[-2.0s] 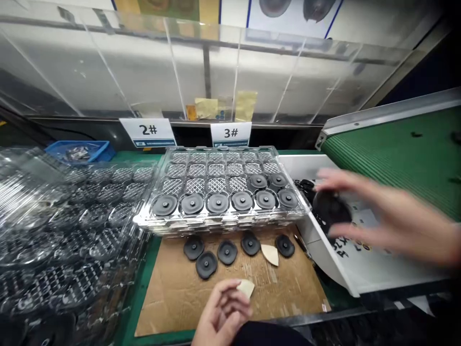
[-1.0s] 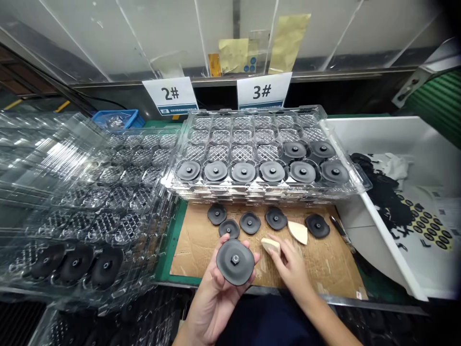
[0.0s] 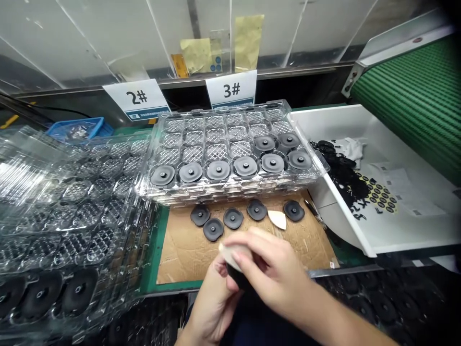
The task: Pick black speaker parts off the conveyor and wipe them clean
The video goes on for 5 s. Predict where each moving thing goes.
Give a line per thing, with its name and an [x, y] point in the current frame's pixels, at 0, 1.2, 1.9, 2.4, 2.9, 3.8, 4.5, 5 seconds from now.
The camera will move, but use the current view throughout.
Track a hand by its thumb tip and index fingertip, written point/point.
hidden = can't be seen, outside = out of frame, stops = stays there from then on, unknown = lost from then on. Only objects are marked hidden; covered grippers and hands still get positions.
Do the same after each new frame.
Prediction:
black speaker part: [238, 275] [234, 271] [237, 253] [231, 260] [239, 254] [224, 247] [225, 251] [221, 254]
cream wedge sponge: [233, 256] [262, 246] [271, 239] [244, 288] [261, 253] [260, 239] [242, 251] [252, 265]
left hand: [234, 274]/[240, 242] [218, 274]/[238, 250] [230, 262]/[230, 233] [235, 269]/[229, 233] [232, 271]/[231, 230] [216, 253]/[214, 227] [227, 265]/[212, 233] [213, 265]/[208, 233]
right hand: [243, 268]/[226, 262] [262, 258]/[257, 239] [272, 245]/[262, 229] [241, 272]/[223, 260] [271, 272]/[253, 252] [263, 244]/[253, 237] [249, 268]/[232, 258] [257, 253]/[248, 251]

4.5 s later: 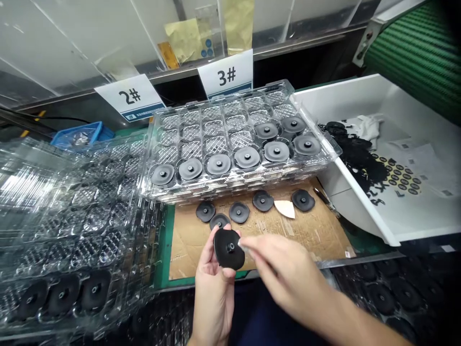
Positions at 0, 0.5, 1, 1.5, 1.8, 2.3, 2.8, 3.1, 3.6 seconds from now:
black speaker part: [229, 249] [225, 252] [228, 269] [242, 287] [230, 280] [248, 283] [245, 260] [223, 267] [235, 268]
cream wedge sponge: [246, 249] [260, 259] [228, 262] [246, 263] [264, 256] [254, 261] [223, 295] [261, 236] [253, 241]
left hand: [232, 264]/[215, 231] [217, 265]/[211, 230] [229, 267]/[226, 239] [236, 280]/[238, 250] [217, 295]/[228, 246] [231, 289]/[245, 255] [237, 279]/[244, 243] [201, 282]/[218, 241] [237, 288]/[196, 232]
right hand: [255, 266]/[236, 257] [264, 246]/[255, 244] [231, 273]/[214, 271] [266, 272]/[238, 262] [269, 250]/[261, 242] [256, 270]/[233, 269] [250, 285]/[229, 287] [267, 229]/[258, 228] [281, 315]/[256, 323]

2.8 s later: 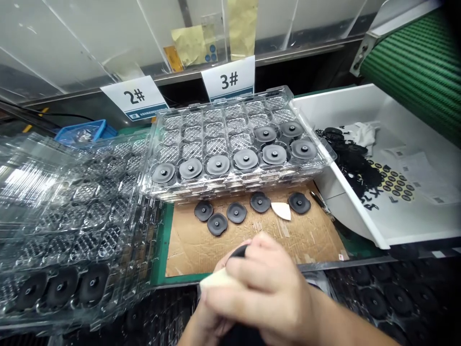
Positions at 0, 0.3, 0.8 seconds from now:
black speaker part: [241, 256] [219, 261] [231, 263]
cream wedge sponge: [218, 283] [258, 235] [249, 238]
left hand: [232, 272]/[241, 240] [198, 274]/[216, 237] [232, 282]/[195, 228]
right hand: [243, 276]/[224, 277] [264, 229]/[255, 227] [272, 307]/[248, 312]

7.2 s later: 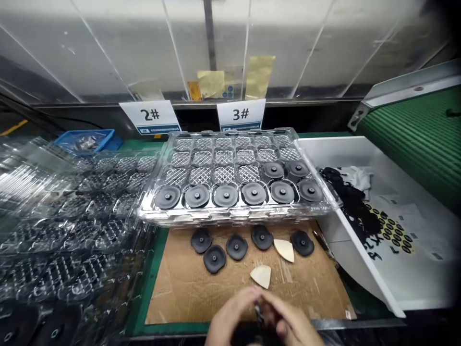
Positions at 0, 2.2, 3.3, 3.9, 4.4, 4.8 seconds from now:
black speaker part: [259, 315] [249, 290] [225, 307] [225, 315] [248, 309] [251, 307]
cream wedge sponge: [261, 276] hidden outside outside [278, 315] outside
left hand: [264, 337]/[259, 293] [246, 319]/[250, 270] [222, 315]/[222, 272] [224, 326]/[224, 274] [242, 327]/[238, 273] [252, 315]/[242, 271]
right hand: [273, 321]/[254, 286] [259, 289]/[243, 279] [232, 329]/[213, 324] [238, 339]/[218, 329] [284, 337]/[265, 322] [283, 340]/[264, 330]

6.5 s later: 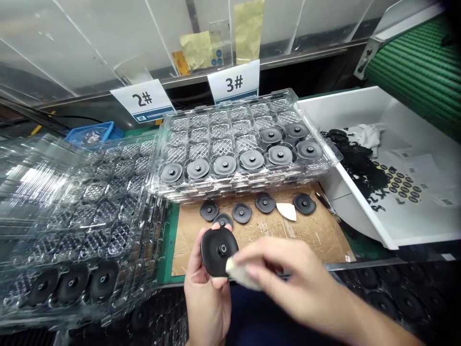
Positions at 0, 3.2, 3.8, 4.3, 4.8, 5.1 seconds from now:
black speaker part: [220, 251] [239, 265] [239, 249] [250, 265] [254, 289] [243, 273]
cream wedge sponge: [242, 274] [245, 236] [231, 259] [272, 267] [269, 244] [268, 236]
left hand: [228, 267]/[204, 232] [226, 280]/[233, 242] [234, 265]/[231, 232] [246, 271]/[240, 235] [244, 282]/[256, 249] [220, 273]/[245, 247]
right hand: [255, 259]/[238, 254] [265, 247]/[244, 248] [255, 271]/[237, 257] [275, 268]/[256, 265] [269, 267]/[246, 269] [276, 234]/[269, 227]

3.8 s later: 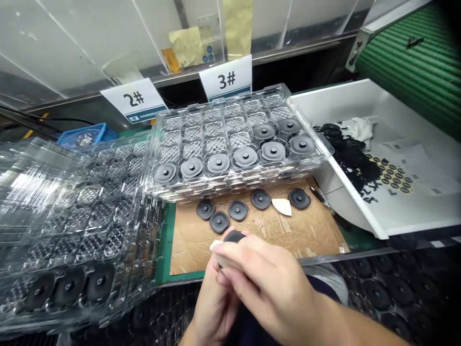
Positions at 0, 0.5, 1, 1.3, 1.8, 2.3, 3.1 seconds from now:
black speaker part: [233, 245] [244, 259] [247, 282] [237, 268] [239, 261] [257, 282] [273, 297]
cream wedge sponge: [223, 255] [264, 261] [264, 238] [264, 231] stops
left hand: [228, 260]/[226, 229] [239, 266]/[234, 231] [237, 277]/[250, 244] [213, 269]/[239, 242] [237, 281]/[223, 226] [274, 313]/[234, 229] [279, 301]/[262, 295]
right hand: [246, 265]/[229, 253] [267, 262]/[248, 259] [260, 261]/[238, 264] [271, 228]/[264, 222] [270, 247]/[260, 245] [274, 290]/[267, 286] [286, 275]/[283, 273]

